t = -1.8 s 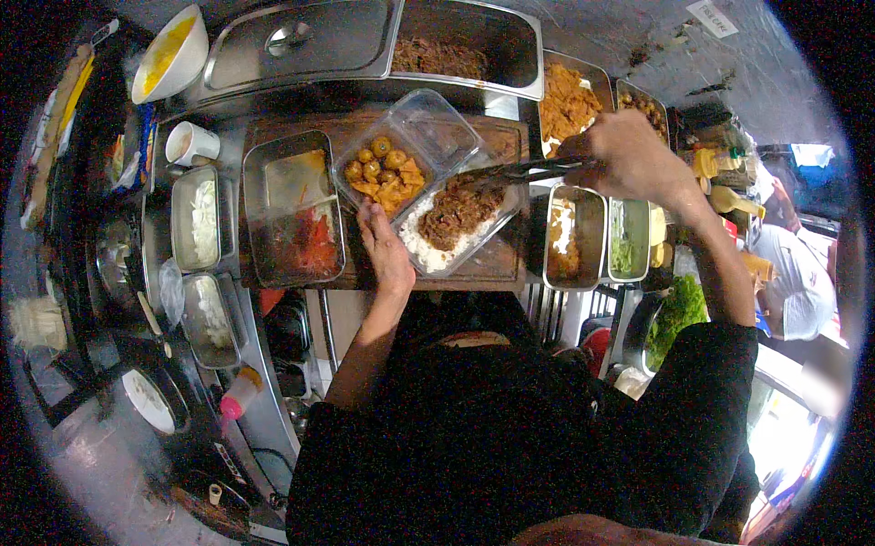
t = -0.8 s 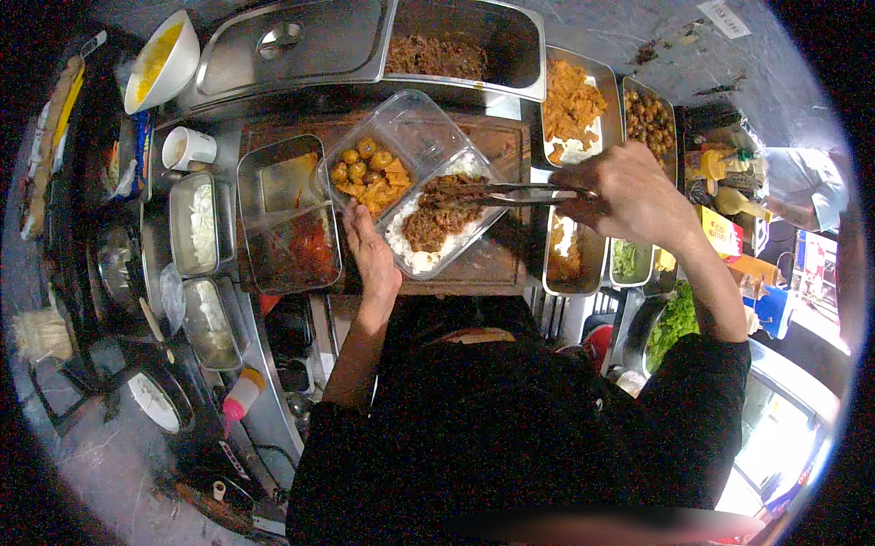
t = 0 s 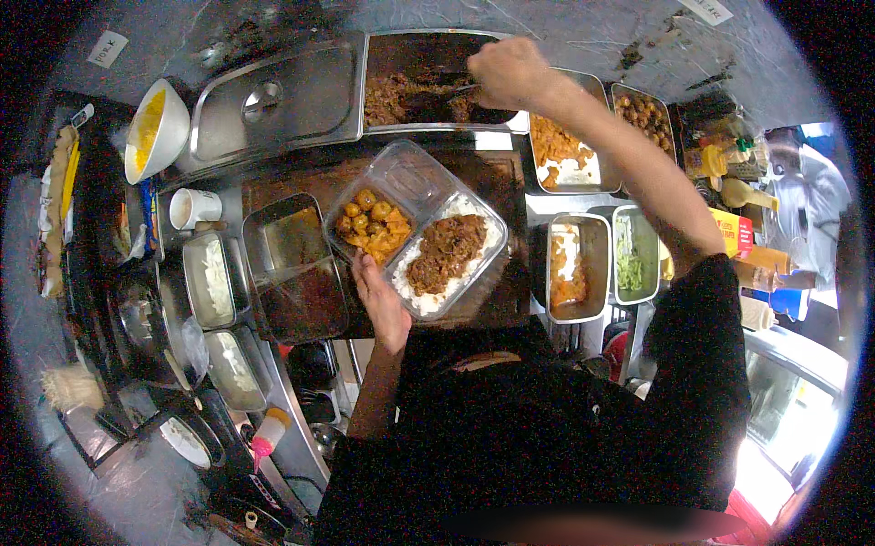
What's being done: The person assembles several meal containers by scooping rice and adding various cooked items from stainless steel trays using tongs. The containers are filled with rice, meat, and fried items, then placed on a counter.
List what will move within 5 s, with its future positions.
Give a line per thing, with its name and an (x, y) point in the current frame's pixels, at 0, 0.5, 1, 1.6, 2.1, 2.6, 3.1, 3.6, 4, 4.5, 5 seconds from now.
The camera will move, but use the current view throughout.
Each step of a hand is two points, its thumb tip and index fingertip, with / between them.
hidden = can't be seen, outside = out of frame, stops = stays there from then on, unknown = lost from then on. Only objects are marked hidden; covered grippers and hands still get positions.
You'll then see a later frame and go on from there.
clear compartment meal container: (416, 229) (415, 222) (426, 230) (464, 228) (471, 208) (477, 210) (466, 207) (463, 198) (459, 204) (427, 242) (412, 235)
black-tipped serving tongs: (451, 90) (485, 47) (498, 246) (581, 277) (560, 299) (542, 286) (580, 277) (599, 265) (583, 276) (420, 79) (465, 48)
left hand: (364, 257)/(366, 245) (364, 250)/(365, 239) (371, 248)/(372, 235) (398, 227)/(408, 209) (396, 196)/(409, 180) (409, 195)/(423, 180) (398, 193)/(412, 181) (393, 185)/(408, 174) (389, 188)/(405, 179) (361, 249)/(372, 235) (350, 244)/(363, 230)
right hand: (484, 91)/(488, 76) (514, 52)/(522, 38) (560, 251)/(560, 228) (639, 305)/(636, 278) (619, 321)/(615, 298) (610, 307)/(603, 280) (634, 301)/(631, 269) (656, 307)/(657, 279) (638, 298)/(635, 272) (446, 71)/(454, 69) (479, 51)/(487, 39)

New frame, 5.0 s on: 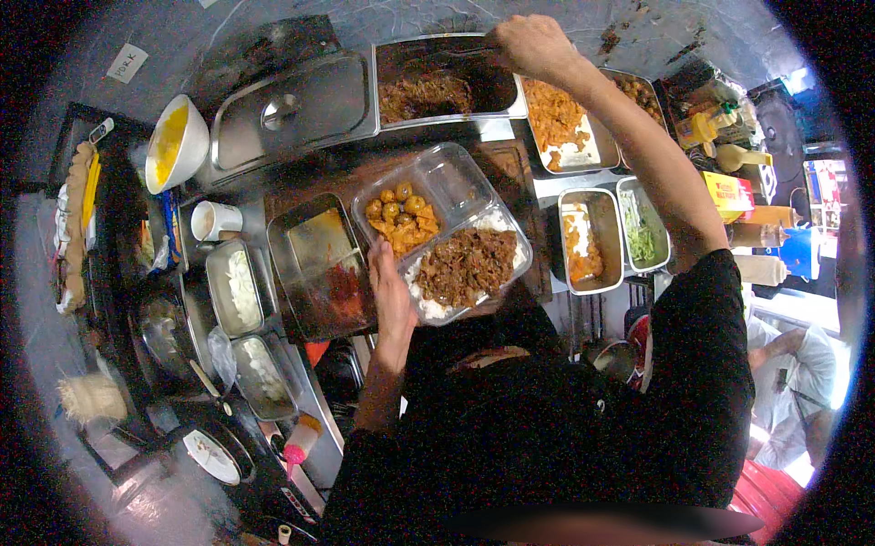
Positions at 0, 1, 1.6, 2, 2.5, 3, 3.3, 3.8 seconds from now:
clear compartment meal container: (442, 233) (446, 222) (437, 223) (435, 225) (438, 224) (438, 225) (446, 229) (543, 251)
black-tipped serving tongs: (481, 52) (562, 218) (467, 84) (506, 57) (528, 63) (478, 74) (543, 111) (642, 328)
left hand: (382, 245)/(391, 232) (386, 232)/(401, 223) (378, 239)/(384, 227) (375, 240)/(381, 228) (380, 232)/(393, 222) (378, 233)/(391, 225) (384, 228)/(395, 219) (512, 206)/(516, 205)
right hand: (495, 54)/(500, 42) (602, 223)/(592, 202) (483, 69)/(486, 64) (541, 58)/(556, 60) (558, 67)/(567, 69) (495, 68)/(505, 66) (577, 126)/(576, 96) (654, 371)/(665, 354)

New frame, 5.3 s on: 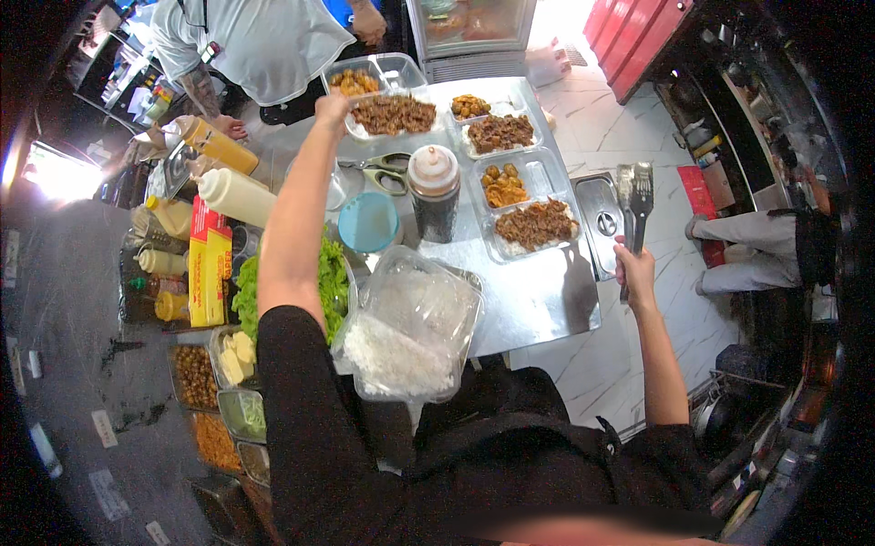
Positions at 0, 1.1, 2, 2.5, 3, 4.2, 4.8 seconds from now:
clear compartment meal container: (381, 98) (308, 287) hidden hidden hidden hidden hidden
black-tipped serving tongs: (633, 225) (609, 107) (275, 520) outside outside hidden hidden
left hand: (339, 84)/(351, 88) (211, 365)/(191, 372) outside outside outside outside outside
right hand: (617, 245)/(617, 240) (602, 191)/(568, 174) (278, 498)/(264, 482) (282, 539)/(260, 520) outside outside outside

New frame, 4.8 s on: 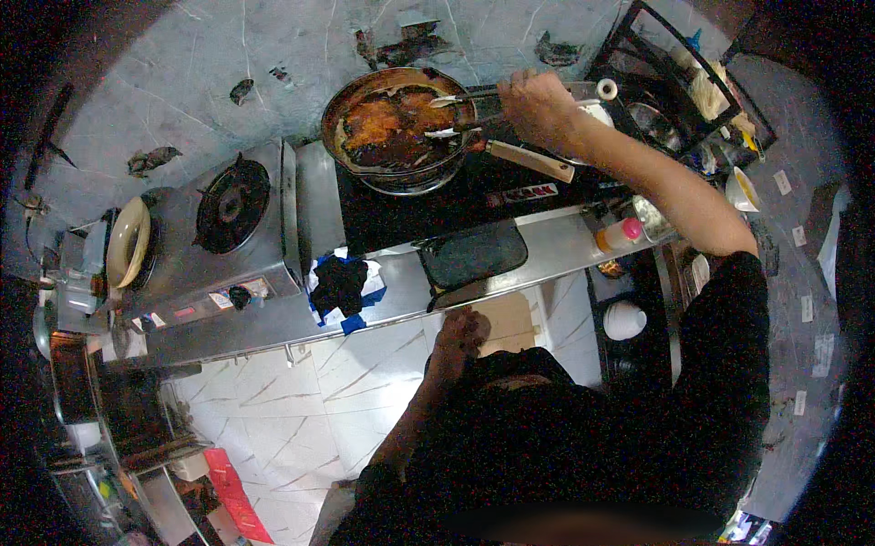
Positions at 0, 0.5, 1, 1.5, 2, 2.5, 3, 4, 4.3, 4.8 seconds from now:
long steel tongs with white tips: (509, 111) (501, 104) (511, 69) (542, 33) (540, 51) (630, 56) (684, 125) (467, 106) (453, 97) (461, 111)
breaded fried cutlet: (414, 112) (406, 99) (403, 89) (414, 71) (417, 78) (526, 51) (662, 136) hidden hidden hidden
left hand: (476, 330)/(476, 315) (467, 328)/(466, 310) (464, 331)/(462, 317) (414, 373)/(412, 370) (373, 375)/(370, 380) (354, 358)/(352, 362) (379, 370)/(377, 373) (359, 393)/(360, 393) stops
right hand: (516, 115)/(511, 92) (506, 112)/(501, 89) (525, 72)/(521, 59) (576, 37)/(566, 28) (587, 62)/(598, 55) (677, 88)/(687, 87) (681, 129)/(685, 118) (498, 121)/(463, 85) (483, 110)/(448, 76) (498, 126)/(468, 88)

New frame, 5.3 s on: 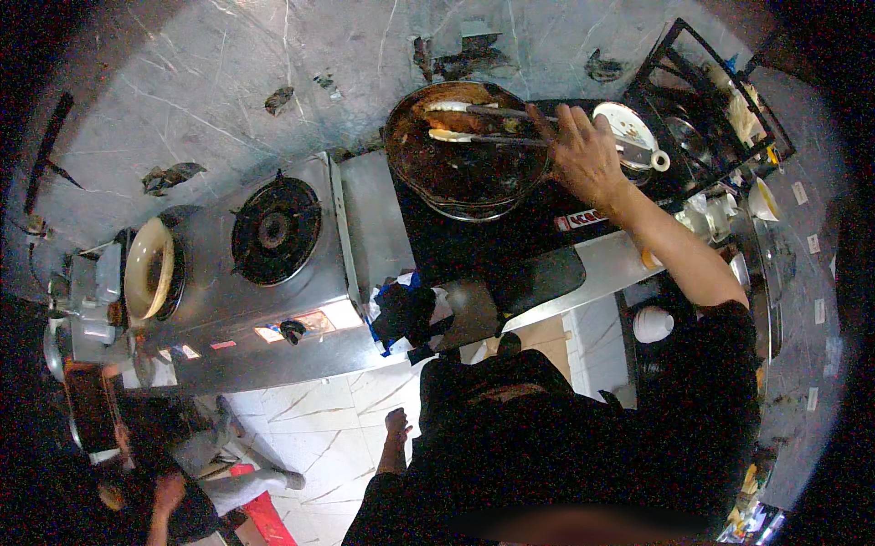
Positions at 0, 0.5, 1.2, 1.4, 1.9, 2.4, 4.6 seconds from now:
long steel tongs with white tips: (536, 134) (573, 149) (566, 142) (569, 156) (553, 149) (567, 99) (631, 98)
breaded fried cutlet: (454, 117) (461, 124) (445, 128) (444, 129) (431, 125) (439, 102) (484, 103)
left hand: (402, 406)/(404, 406) (402, 406)/(403, 406) (401, 404)/(403, 404) (403, 407)/(405, 409) (399, 405)/(401, 405) (396, 399)/(400, 402) (389, 391)/(391, 393)
right hand: (550, 159)/(530, 108) (585, 158)/(572, 119) (584, 151)/(588, 136) (577, 161)/(588, 173) (555, 151)/(562, 162) (578, 107)/(592, 91) (680, 123)/(689, 119)

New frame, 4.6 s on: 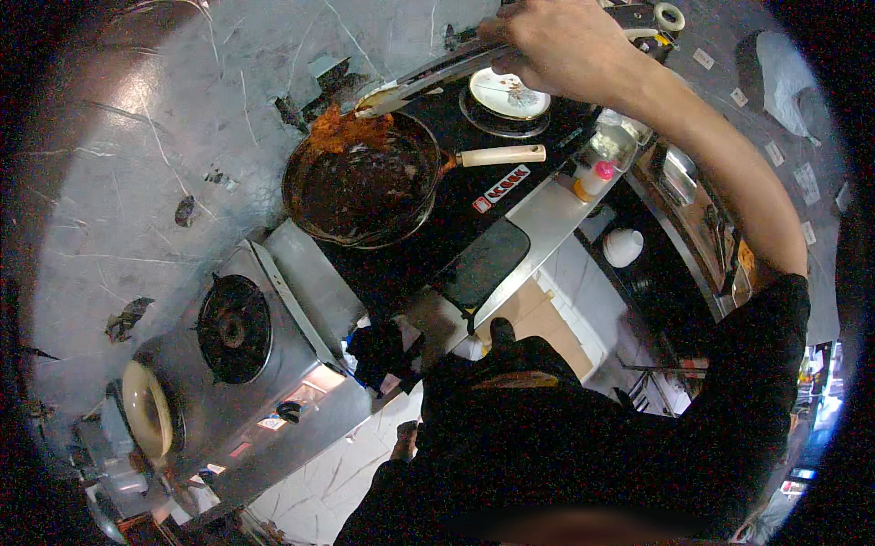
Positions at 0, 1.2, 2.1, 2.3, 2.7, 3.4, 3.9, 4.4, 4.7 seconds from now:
black-tipped serving tongs: (719, 253) (719, 253) (719, 253) (719, 253) (719, 253) (719, 253) (719, 253) (710, 236) (705, 228)
long steel tongs with white tips: (479, 57) (501, 39) (606, 67) (634, 68) (681, 193) (661, 128) (632, 99) stops
breaded fried cutlet: (349, 131) (369, 115) (565, 77) (578, 76) (578, 76) (578, 76) (578, 76) hidden hidden
divided tray with red and yellow garnish: (675, 175) (675, 175) (675, 175) (675, 175) (675, 175) (675, 175) (675, 175) (678, 172) (670, 152)
left hand: (404, 420)/(407, 421) (412, 396)/(414, 396) (487, 347)/(481, 342) (548, 303)/(545, 295) (659, 261)/(660, 272) (670, 189)/(671, 198) (592, 128)/(590, 129) (653, 169)/(640, 168) (648, 147)/(636, 139)
right hand: (530, 57)/(538, 47) (554, 30)/(559, 15) (599, 73)/(598, 64) (643, 88)/(648, 81) (683, 205)/(671, 202) (650, 128)/(641, 127) (637, 152)/(635, 141) (708, 257)/(722, 256) (699, 244)/(705, 255)

